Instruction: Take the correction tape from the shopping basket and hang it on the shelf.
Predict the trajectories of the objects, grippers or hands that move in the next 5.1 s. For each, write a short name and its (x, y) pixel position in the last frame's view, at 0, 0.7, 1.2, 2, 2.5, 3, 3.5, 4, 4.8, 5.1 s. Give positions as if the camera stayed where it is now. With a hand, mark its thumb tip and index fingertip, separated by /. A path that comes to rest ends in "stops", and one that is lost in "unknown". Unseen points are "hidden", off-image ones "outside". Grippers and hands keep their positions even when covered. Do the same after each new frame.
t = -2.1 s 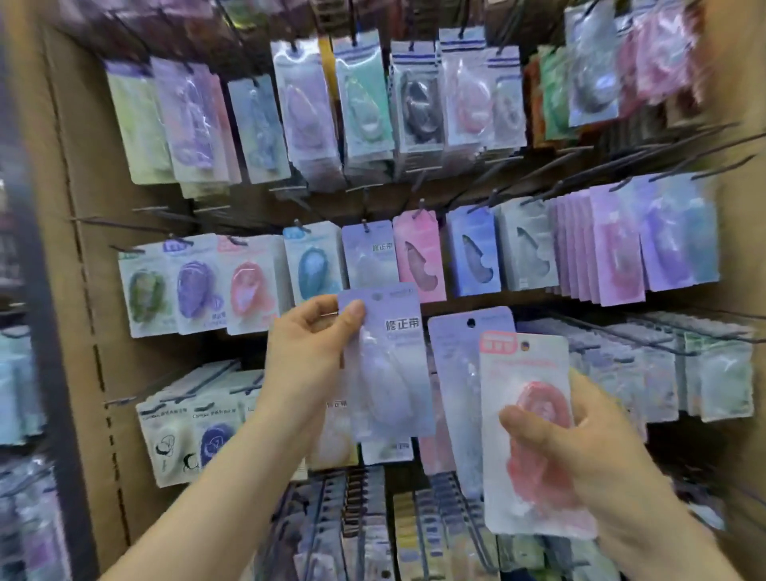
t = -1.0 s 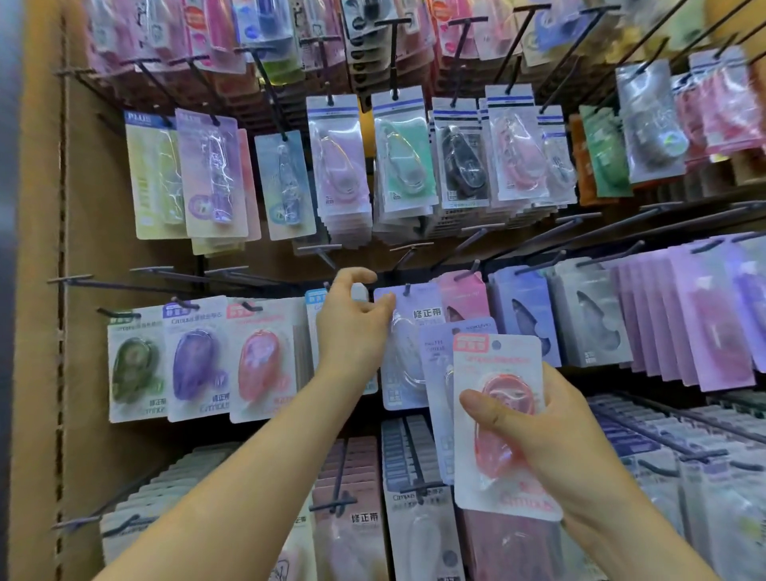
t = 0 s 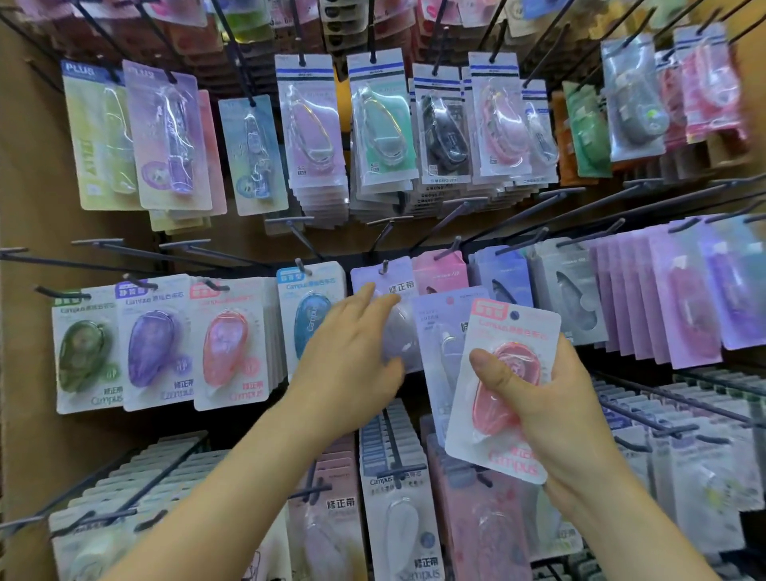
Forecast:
lavender correction tape pack: (452, 365) (405, 358) (395, 325) (392, 322) stops
pink correction tape pack: (503, 391) (517, 395) (493, 384) (461, 369) (452, 379) (271, 385) (197, 347) (212, 347) (214, 345) (185, 349)
left hand: (397, 349)/(396, 283) (394, 357)/(389, 304) (395, 319)/(369, 254) (390, 316)/(369, 264) (429, 367)/(406, 318) (296, 414)/(269, 342) (212, 354)/(194, 307) (229, 382)/(199, 316) (235, 362)/(205, 293) (212, 401)/(224, 363)
right hand: (476, 364)/(490, 325) (496, 353)/(552, 289) (481, 359)/(467, 322) (459, 363)/(484, 301) (464, 352)/(481, 312) (274, 374)/(296, 363) (223, 360)/(203, 310) (244, 366)/(231, 314) (237, 366)/(232, 314) (285, 415)/(261, 394)

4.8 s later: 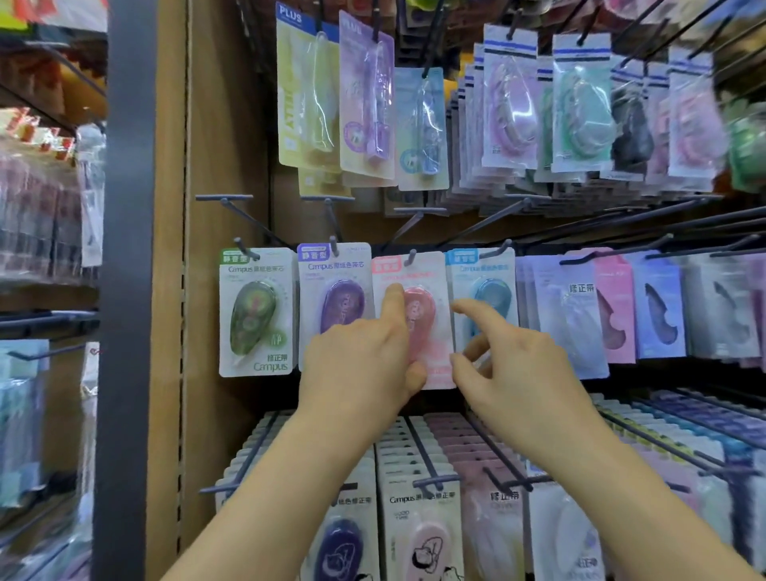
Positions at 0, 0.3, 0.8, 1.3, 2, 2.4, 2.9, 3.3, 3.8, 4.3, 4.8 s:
left hand: (424, 341)/(401, 265) (457, 379)/(450, 341) outside unknown
right hand: (449, 345)/(442, 291) (558, 401)/(544, 377) outside unknown

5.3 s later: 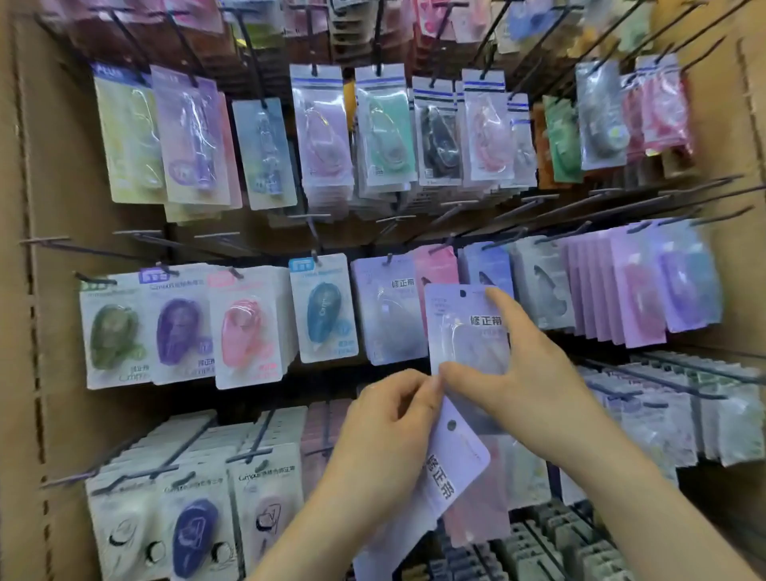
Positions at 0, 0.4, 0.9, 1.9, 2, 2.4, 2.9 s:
lavender correction tape pack: (470, 357) (406, 306) (394, 308) (380, 280) hidden hidden hidden
lavender correction tape pack: (425, 491) (371, 439) (358, 429) (390, 359) (400, 343) (402, 314) (399, 312)
left hand: (439, 370)/(439, 415) (392, 331)/(382, 277) (381, 330)/(358, 275) (358, 295)/(365, 267) (381, 296)/(367, 257) (419, 346)/(368, 257) (413, 352)/(377, 279)
right hand: (436, 362)/(483, 272) (384, 316)/(405, 237) (366, 311)/(395, 251) (392, 342)/(399, 275) (409, 325)/(419, 253) (409, 293)/(410, 243) (388, 303)/(405, 257)

